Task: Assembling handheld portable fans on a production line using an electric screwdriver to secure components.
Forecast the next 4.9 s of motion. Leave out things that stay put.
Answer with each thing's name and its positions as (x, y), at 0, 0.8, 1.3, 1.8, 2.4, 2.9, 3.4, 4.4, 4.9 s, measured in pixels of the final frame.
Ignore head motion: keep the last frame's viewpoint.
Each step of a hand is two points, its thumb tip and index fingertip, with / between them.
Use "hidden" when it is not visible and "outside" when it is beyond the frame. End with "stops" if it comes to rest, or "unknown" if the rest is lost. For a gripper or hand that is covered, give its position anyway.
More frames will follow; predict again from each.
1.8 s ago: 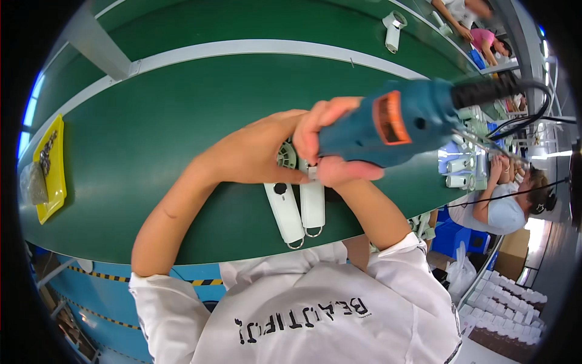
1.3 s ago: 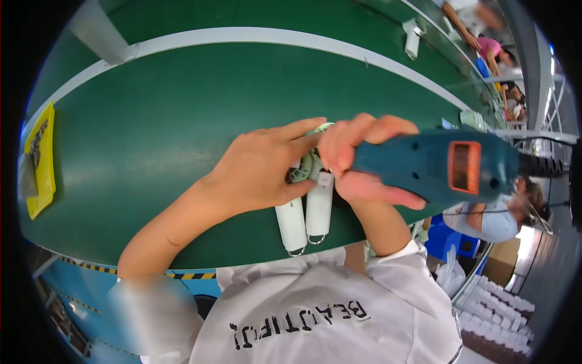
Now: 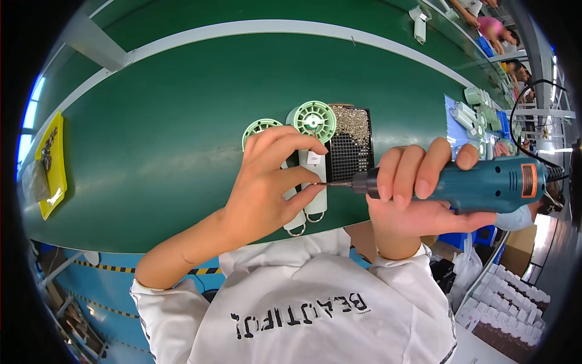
teal electric screwdriver: (455, 185) (441, 161) (405, 181) (416, 166) (434, 149) (431, 127) (418, 200) (364, 133) (441, 145)
left hand: (313, 194)/(313, 185) (289, 169)/(285, 161) (291, 161)/(292, 148) (290, 156)/(291, 140) (289, 160)/(288, 151) (296, 165)/(295, 157) (292, 159)/(299, 147) (283, 158)/(286, 118) (286, 159)/(288, 117)
right hand: (496, 229)/(473, 155) (482, 235)/(426, 138) (444, 241)/(378, 104) (450, 238)/(391, 111) (469, 221)/(406, 109) (479, 171)/(424, 91) (399, 273)/(355, 141) (295, 189)/(304, 117) (453, 188)/(417, 120)

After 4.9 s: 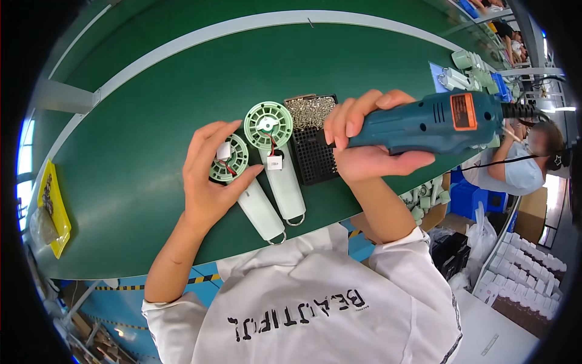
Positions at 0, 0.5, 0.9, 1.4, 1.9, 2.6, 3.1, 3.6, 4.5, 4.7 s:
teal electric screwdriver: (418, 126) (451, 158) (419, 146) (397, 131) (368, 203) (249, 92) (238, 83) (456, 130) (463, 147) (463, 147)
left hand: (252, 166)/(240, 125) (287, 187)/(280, 172) (271, 192)/(263, 182) (260, 189)/(255, 176) (239, 161)/(234, 138) (241, 151)/(232, 125) (258, 170)/(235, 125) (252, 163)/(230, 125) (283, 181)/(277, 163) (307, 176)/(301, 164)
right hand: (440, 176)/(382, 99) (492, 218)/(451, 120) (486, 195)/(418, 102) (485, 177)/(397, 76) (423, 227)/(249, 99) (280, 213)/(201, 88) (230, 171)/(197, 89) (474, 184)/(432, 87) (500, 191)/(457, 109) (500, 192)/(452, 112)

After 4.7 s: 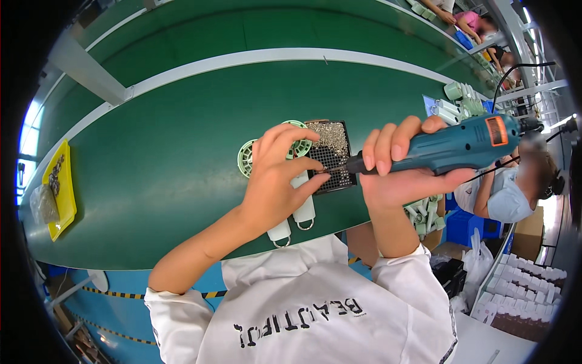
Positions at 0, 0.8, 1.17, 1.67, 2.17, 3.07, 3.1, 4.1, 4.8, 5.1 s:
teal electric screwdriver: (441, 149) (432, 143) (435, 147) (432, 157) (353, 125) (349, 165) (343, 160) (293, 135) (328, 134) (454, 170)
left hand: (320, 182)/(316, 171) (328, 170)/(323, 167) (329, 175)/(316, 173) (307, 208)/(299, 201) (264, 191)/(258, 181) (256, 183)/(251, 170) (256, 182)/(251, 169) (263, 179)/(254, 148) (261, 175)/(256, 129) (297, 160)/(294, 111)
right hand: (476, 183)/(430, 123) (458, 165)/(420, 124) (460, 167)/(424, 127) (464, 178)/(417, 133) (427, 177)/(277, 128) (374, 239)/(274, 144) (372, 236)/(274, 140) (308, 205)/(240, 140) (296, 188)/(259, 147) (468, 188)/(430, 154)

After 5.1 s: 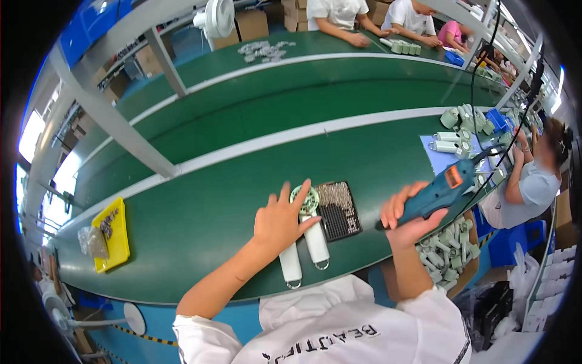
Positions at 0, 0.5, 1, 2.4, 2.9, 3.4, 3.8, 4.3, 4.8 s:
teal electric screwdriver: (432, 197) (410, 206) (414, 199) (401, 196) (399, 190) (404, 191) (386, 167) stops
white and mint handheld fan: (287, 250) (269, 188) (286, 108) (293, 108) (273, 91) (320, 88) stops
white and mint handheld fan: (312, 227) (288, 172) (298, 106) (327, 24) (327, 24) hidden hidden hidden hidden
left hand: (313, 219)/(304, 182) (280, 159)/(274, 131) (285, 94)/(280, 79) (294, 136)/(305, 147) (282, 88)/(281, 73) (296, 77)/(292, 59) (367, 294)/(374, 292) (404, 293)/(406, 291) (393, 284)/(394, 282)
right hand: (449, 209)/(409, 191) (422, 201)/(405, 205) (403, 203)/(400, 209) (400, 192)/(395, 199) (397, 195)/(394, 202) (389, 184)/(387, 194) (374, 181)/(386, 178) (401, 280)/(410, 270) (393, 285)/(401, 277)

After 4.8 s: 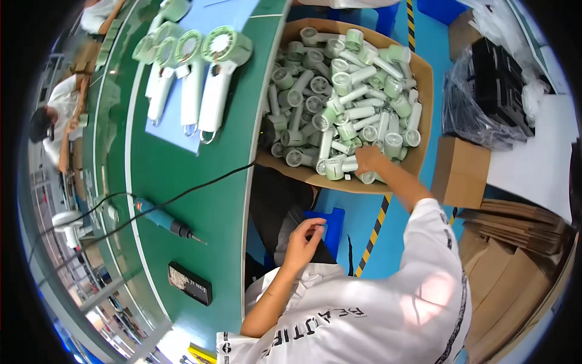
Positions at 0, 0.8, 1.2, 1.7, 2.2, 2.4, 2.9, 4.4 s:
white and mint handheld fan: (344, 167) (208, 315) (202, 320) (191, 324) (197, 335) (188, 344) stops
white and mint handheld fan: hidden (204, 310) (192, 314) (191, 316) (195, 337) (190, 340) stops
left hand: (323, 229)/(324, 222) (207, 329)/(197, 327) (196, 329)/(191, 325) (187, 329)/(184, 326) (196, 342)/(194, 342) (212, 350)/(206, 347) (351, 267)/(356, 253) (359, 116)/(367, 125)
right hand: (358, 178)/(362, 156) (216, 323)/(211, 314) (192, 327)/(193, 317) (185, 324)/(184, 315) (204, 340)/(200, 338) (234, 314)/(228, 313) (368, 126)/(370, 99) (356, 124)/(370, 114)

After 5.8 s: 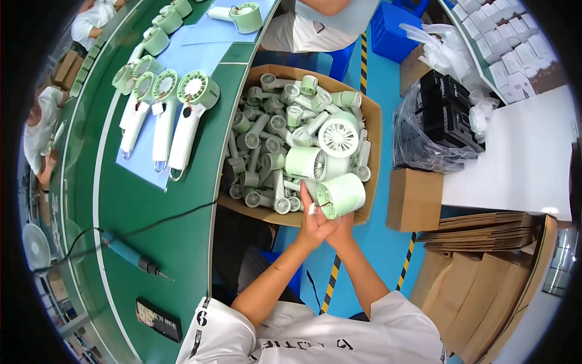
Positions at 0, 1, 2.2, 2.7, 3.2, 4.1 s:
white and mint handheld fan: (307, 168) outside outside outside stops
white and mint handheld fan: (336, 168) outside outside outside outside outside
white and mint handheld fan: (338, 143) (130, 337) (145, 346) (147, 339) stops
white and mint handheld fan: (338, 198) outside (149, 359) (151, 349) stops
left hand: (335, 217)/(301, 180) outside outside outside outside outside
right hand: (312, 214)/(322, 194) outside outside/(155, 359) (153, 355)/(156, 351) (154, 357)/(159, 352) (163, 358)/(150, 347)

